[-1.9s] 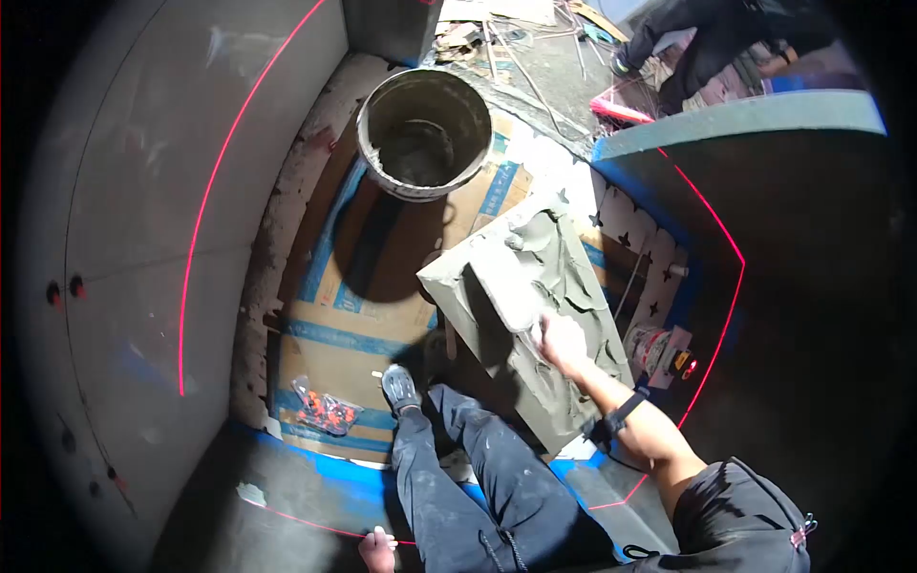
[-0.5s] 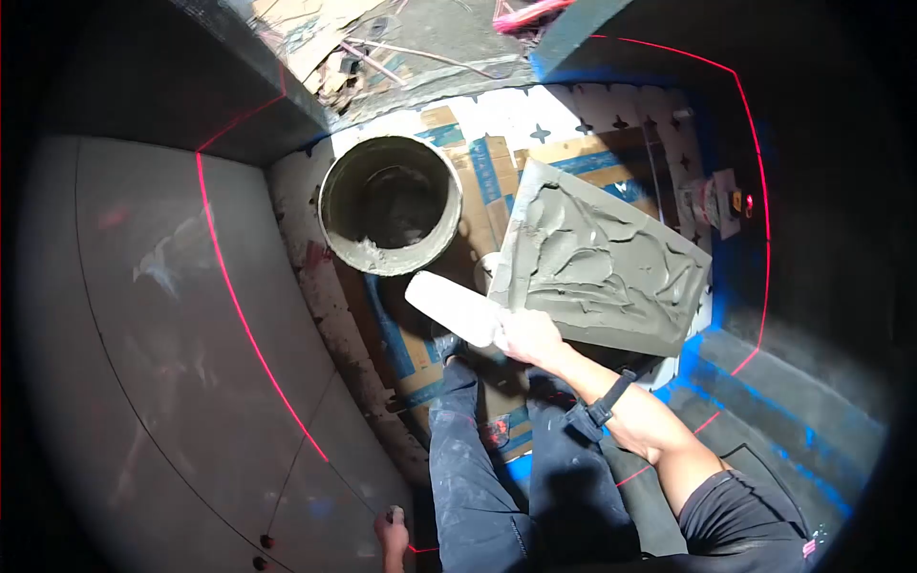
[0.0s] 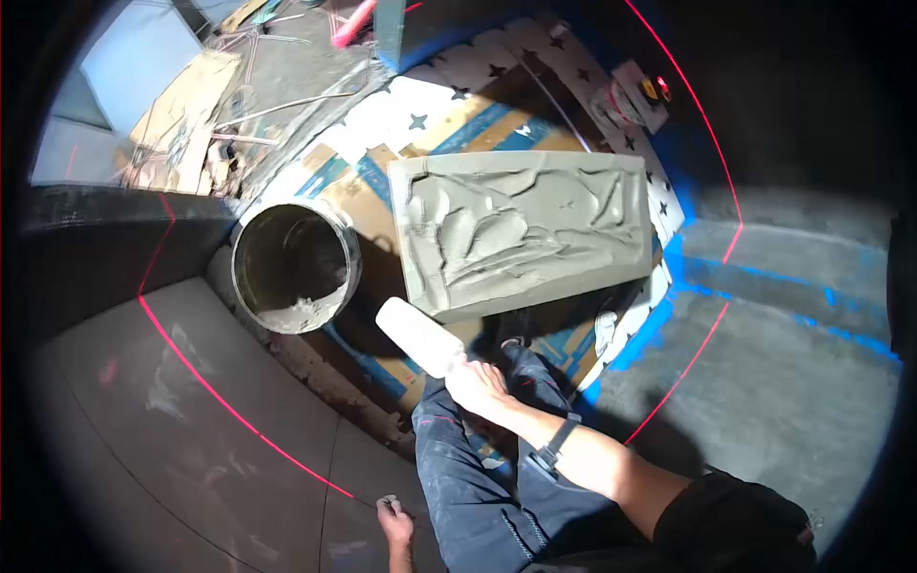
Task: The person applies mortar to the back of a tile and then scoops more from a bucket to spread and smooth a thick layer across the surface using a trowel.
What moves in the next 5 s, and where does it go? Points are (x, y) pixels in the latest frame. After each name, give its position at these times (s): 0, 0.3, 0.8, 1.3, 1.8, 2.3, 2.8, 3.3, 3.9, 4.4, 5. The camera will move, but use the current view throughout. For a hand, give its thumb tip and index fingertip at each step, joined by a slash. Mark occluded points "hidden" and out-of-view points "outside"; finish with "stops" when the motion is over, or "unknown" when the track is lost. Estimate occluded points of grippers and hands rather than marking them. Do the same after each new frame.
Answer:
wooden-handled steel trowel: (427, 342) (513, 317) (608, 297) (632, 275) (586, 243) (649, 228) (623, 180) (659, 184) (660, 215) (632, 273) (617, 201)
left hand: (392, 499)/(397, 504) (407, 499)/(408, 503) (399, 488)/(397, 502) (440, 482)/(434, 488) (460, 479)/(454, 484) (470, 478)/(463, 480) (475, 468)/(468, 469) (482, 463)/(474, 465) (478, 460)/(470, 463) (502, 457)/(492, 462) (474, 468)/(466, 470)
right hand: (453, 372)/(465, 366) (540, 345)/(544, 344) (606, 319)/(604, 320) (640, 303)/(637, 308) (591, 272)/(589, 274) (654, 252)/(653, 254) (628, 200)/(626, 206) (654, 196)/(654, 206) (670, 238)/(665, 241) (622, 288)/(618, 296) (627, 231)/(625, 233)

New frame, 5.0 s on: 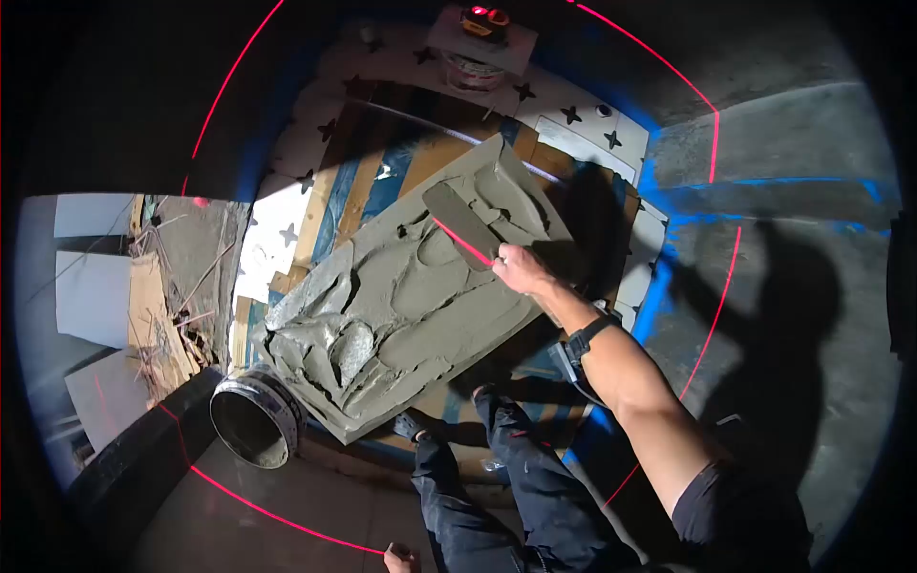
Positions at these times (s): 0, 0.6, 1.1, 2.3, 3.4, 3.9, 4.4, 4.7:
wooden-handled steel trowel: (468, 232) (394, 363) (417, 333) (333, 385) (331, 361) (436, 284) (509, 248) (460, 320)
left hand: (413, 548)/(406, 550) (418, 563)/(412, 565) (388, 570)/(383, 572) (401, 571)/(395, 572) (393, 572)/outside (391, 565)/(387, 567) (395, 559)/(392, 558) (405, 560)/(399, 562)
right hand: (498, 264)/(502, 263) (417, 392)/(426, 391) (426, 364)/(432, 371) (356, 378)/(360, 372) (350, 388)/(361, 383) (439, 319)/(447, 319) (507, 281)/(516, 283) (474, 350)/(482, 351)

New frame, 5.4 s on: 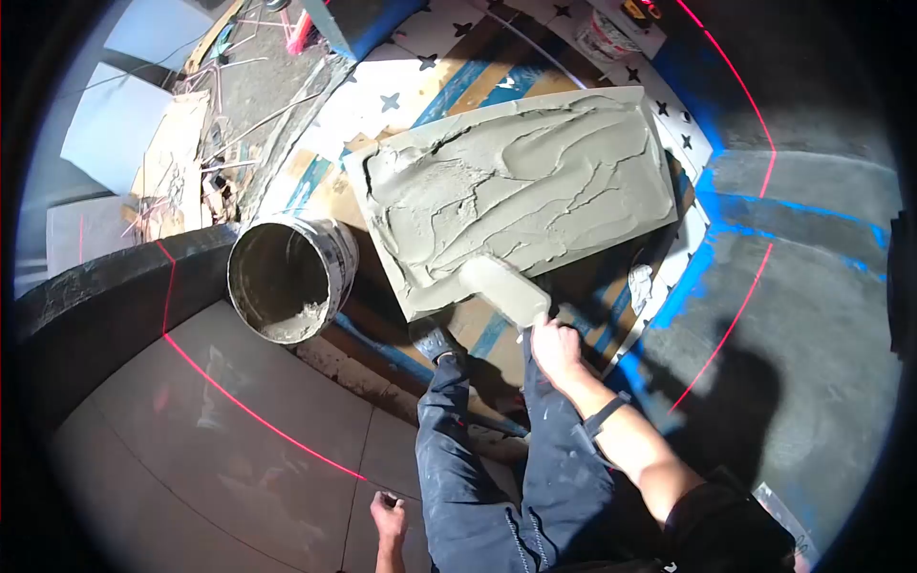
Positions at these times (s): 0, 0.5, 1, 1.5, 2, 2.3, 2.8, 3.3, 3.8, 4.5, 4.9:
wooden-handled steel trowel: (512, 294) (506, 288) (606, 252) (600, 248) (618, 259) (619, 255) (538, 238) (517, 240) (538, 223) (603, 248) (606, 235)
left hand: (399, 502)/(394, 501) (423, 477)/(419, 492) (463, 415)/(456, 423) (527, 247)/(522, 250) (529, 226)/(525, 235) (534, 226)/(526, 235) (329, 214)/(337, 234) (394, 400)/(396, 403) (391, 454)/(393, 456) (441, 432)/(440, 432) (500, 404)/(494, 403)
right hand: (544, 328)/(550, 322) (510, 330)/(516, 333) (622, 286)/(623, 286) (629, 279)/(629, 280) (638, 298)/(645, 296) (639, 297)/(645, 294) (571, 269)/(574, 266) (525, 277)/(534, 279) (559, 259)/(563, 261) (617, 285)/(619, 283) (613, 271)/(618, 278)

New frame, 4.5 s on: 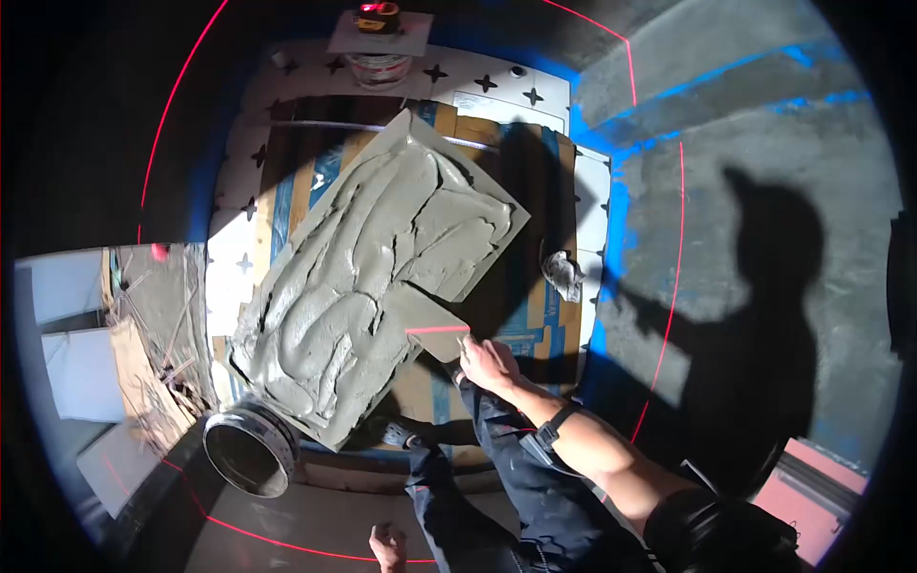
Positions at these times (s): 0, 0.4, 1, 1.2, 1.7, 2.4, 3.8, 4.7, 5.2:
wooden-handled steel trowel: (434, 327) (447, 297) (458, 342) (446, 329) (524, 314) (227, 464) (240, 476) (316, 467) (324, 561)
left hand: (391, 528)/(392, 527) (415, 499)/(415, 496) (426, 495)/(428, 496) (426, 493)/(427, 493) (374, 517)/(374, 515) (265, 496)/(272, 494) (265, 496)/(271, 493) outside outside
right hand: (467, 354)/(472, 347) (472, 328)/(484, 329) (484, 356)/(497, 359) (476, 341)/(485, 345) (551, 356)/(560, 342) (232, 466)/(234, 461) (235, 466)/(234, 460) (367, 492)/(376, 492) (272, 562)/(280, 554)

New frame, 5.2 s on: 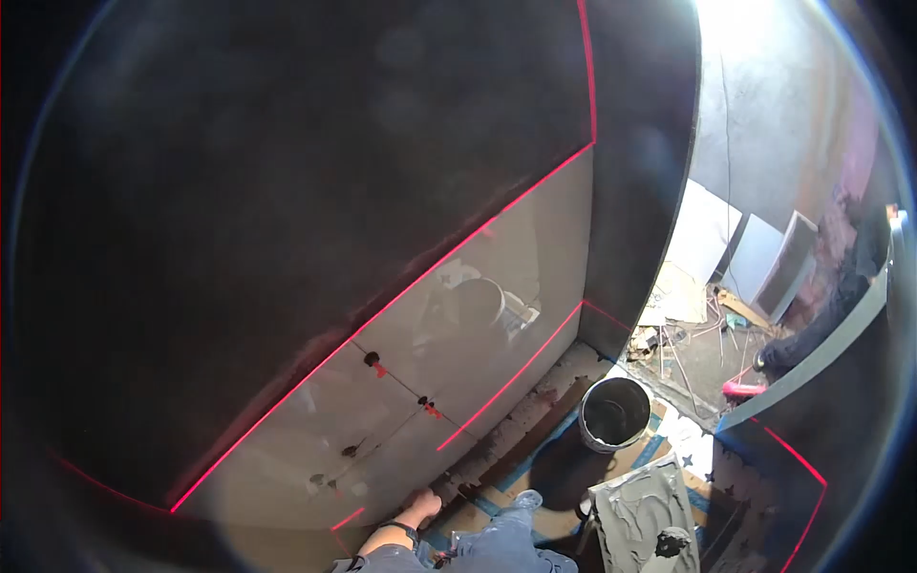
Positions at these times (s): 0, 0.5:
left hand: (435, 497)/(429, 495) (457, 487)/(455, 487)
right hand: (697, 554)/(694, 556) outside

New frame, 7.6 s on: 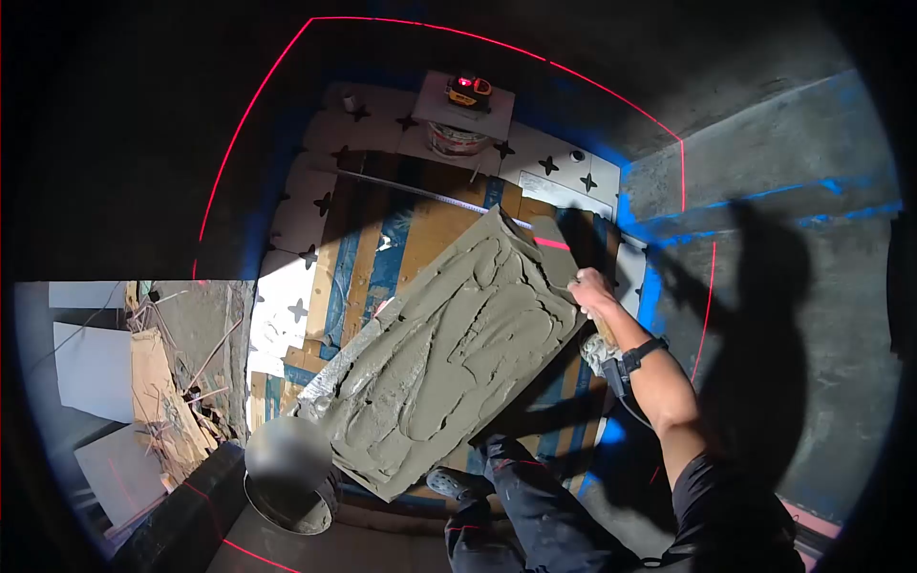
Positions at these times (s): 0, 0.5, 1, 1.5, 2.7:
wooden-handled steel trowel: hidden hidden hidden (266, 492) (289, 495)

